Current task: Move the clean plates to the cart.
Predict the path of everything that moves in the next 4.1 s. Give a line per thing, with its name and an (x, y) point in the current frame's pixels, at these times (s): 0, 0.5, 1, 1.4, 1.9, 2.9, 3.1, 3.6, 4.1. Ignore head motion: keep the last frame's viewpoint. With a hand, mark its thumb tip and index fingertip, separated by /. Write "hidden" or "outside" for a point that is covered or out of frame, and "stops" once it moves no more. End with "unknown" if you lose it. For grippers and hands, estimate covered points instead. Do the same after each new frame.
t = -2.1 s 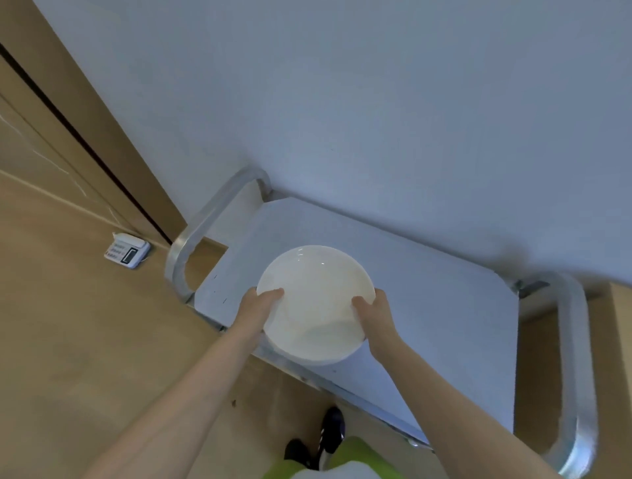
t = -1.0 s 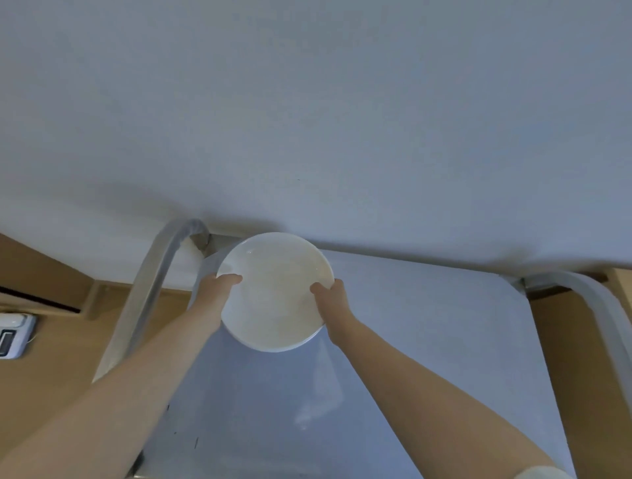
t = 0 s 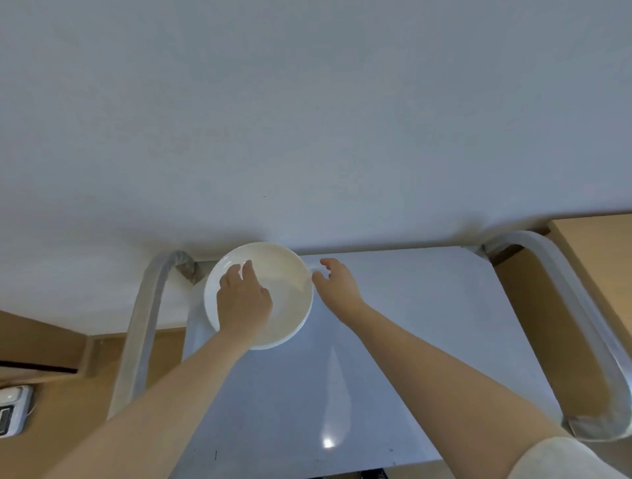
left hand: (255, 286)/(245, 261) (443, 280)/(439, 260) outside outside outside outside outside outside outside
right hand: (317, 271)/(323, 257) (488, 295)/(498, 269) outside outside outside outside outside outside outside

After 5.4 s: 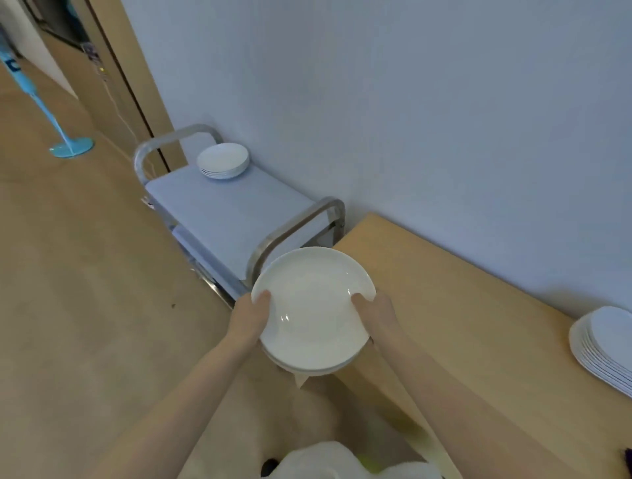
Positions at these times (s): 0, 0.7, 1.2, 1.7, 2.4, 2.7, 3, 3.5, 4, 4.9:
stack of round white plates: (313, 309) (162, 287) (138, 238) (152, 199) (168, 160) (181, 152) (193, 145) (211, 142) (215, 148) (219, 152)
left hand: (265, 290)/(269, 296) (107, 286)/(116, 295) (88, 240)/(94, 247) (118, 194)/(123, 200) (154, 147)/(157, 159) (167, 140)/(170, 150) (180, 134)/(183, 144) (203, 131)/(206, 138) (209, 137)/(211, 144) (212, 140)/(213, 149)
right hand: (355, 295)/(355, 293) (201, 262)/(201, 260) (170, 219)/(172, 220) (180, 189)/(183, 190) (192, 162)/(189, 161) (204, 154)/(202, 153) (214, 147)/(216, 149) (227, 146)/(230, 149) (228, 152)/(229, 152) (231, 154)/(232, 154)

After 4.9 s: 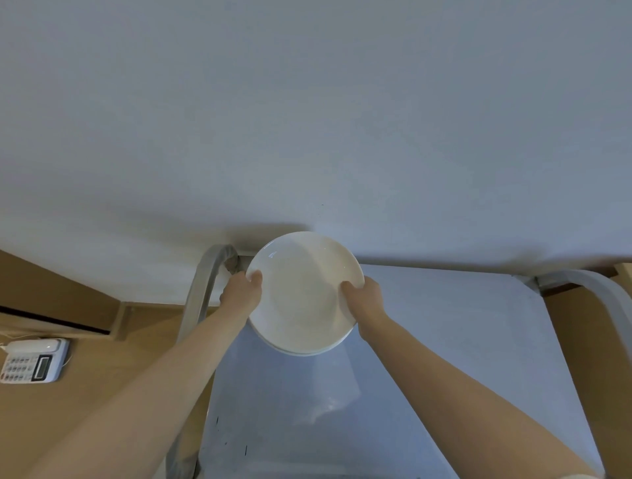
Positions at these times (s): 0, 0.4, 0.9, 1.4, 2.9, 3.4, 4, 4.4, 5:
left hand: (255, 271)/(254, 282) (252, 271)/(251, 284) (258, 278)/(236, 263) (270, 286)/(244, 256) outside outside outside outside outside
right hand: (346, 288)/(341, 284) (347, 286)/(350, 280) (333, 279)/(358, 260) (309, 292)/(332, 256) outside outside outside outside outside

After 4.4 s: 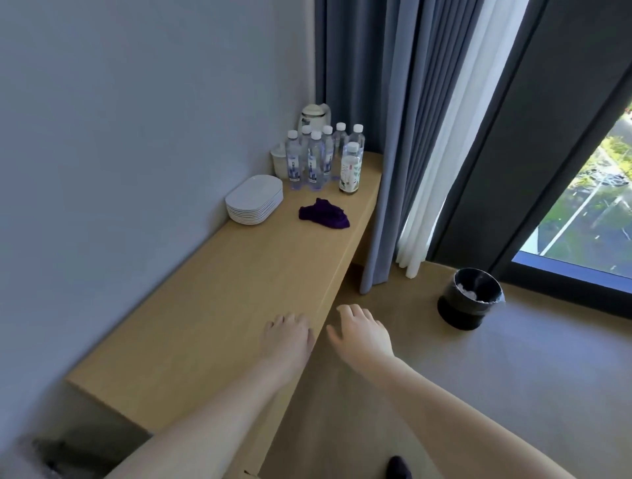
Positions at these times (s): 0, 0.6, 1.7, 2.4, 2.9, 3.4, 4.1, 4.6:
stack of rounded rectangular white plates: (254, 198) (254, 198) (254, 198) (255, 199) (258, 208) (260, 222) (260, 240) (256, 284)
left hand: (310, 327)/(305, 327) (314, 261)/(308, 263) (247, 210)/(245, 220) (239, 212)/(241, 222) (241, 222)/(240, 228) (239, 232)/(247, 241) (245, 255)/(253, 272) (245, 307)/(258, 324)
right hand: (329, 321)/(339, 306) (328, 255)/(329, 248) (280, 191)/(283, 193) (270, 189)/(276, 192) (269, 190)/(271, 200) (263, 198)/(266, 207) (260, 214)/(255, 218) (245, 254)/(240, 258)

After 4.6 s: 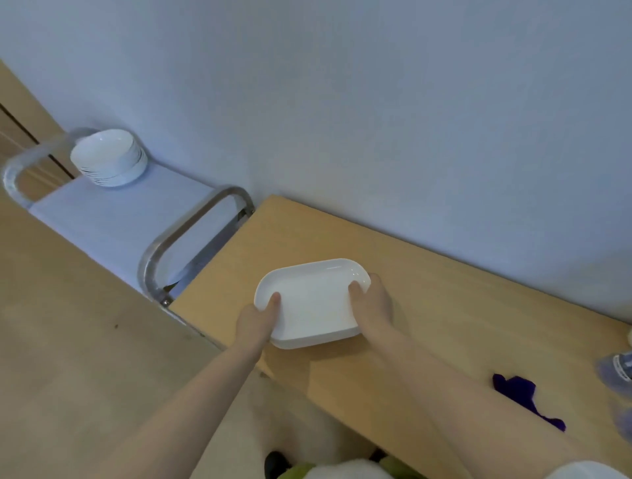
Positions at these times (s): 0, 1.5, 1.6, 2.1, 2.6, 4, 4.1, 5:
stack of rounded rectangular white plates: (313, 302) (27, 286) (28, 281) (24, 250) (78, 227) (163, 196) (165, 195) (174, 197)
left hand: (276, 292)/(270, 311) outside outside outside (27, 211)/(33, 223) (135, 173)/(139, 179) (138, 173)/(141, 178) (145, 178)/(150, 180)
right hand: (357, 282)/(359, 280) (42, 243)/(57, 240) (42, 239)/(57, 236) (36, 223)/(50, 221) (87, 210)/(100, 211) (160, 186)/(175, 187) (161, 186)/(176, 187) (166, 188)/(184, 188)

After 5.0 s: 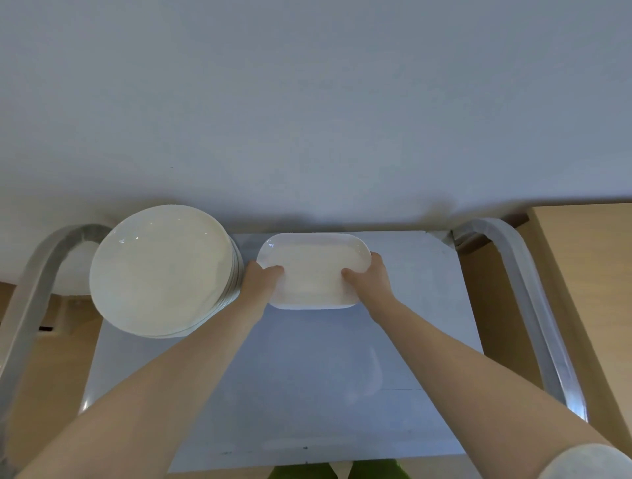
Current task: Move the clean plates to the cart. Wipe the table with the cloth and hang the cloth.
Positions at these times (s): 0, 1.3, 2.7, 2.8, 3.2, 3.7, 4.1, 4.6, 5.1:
left hand: (279, 270)/(270, 266) (277, 293)/(276, 273) outside outside outside outside outside outside outside
right hand: (346, 270)/(361, 254) (352, 282)/(357, 257) outside outside outside outside outside outside outside

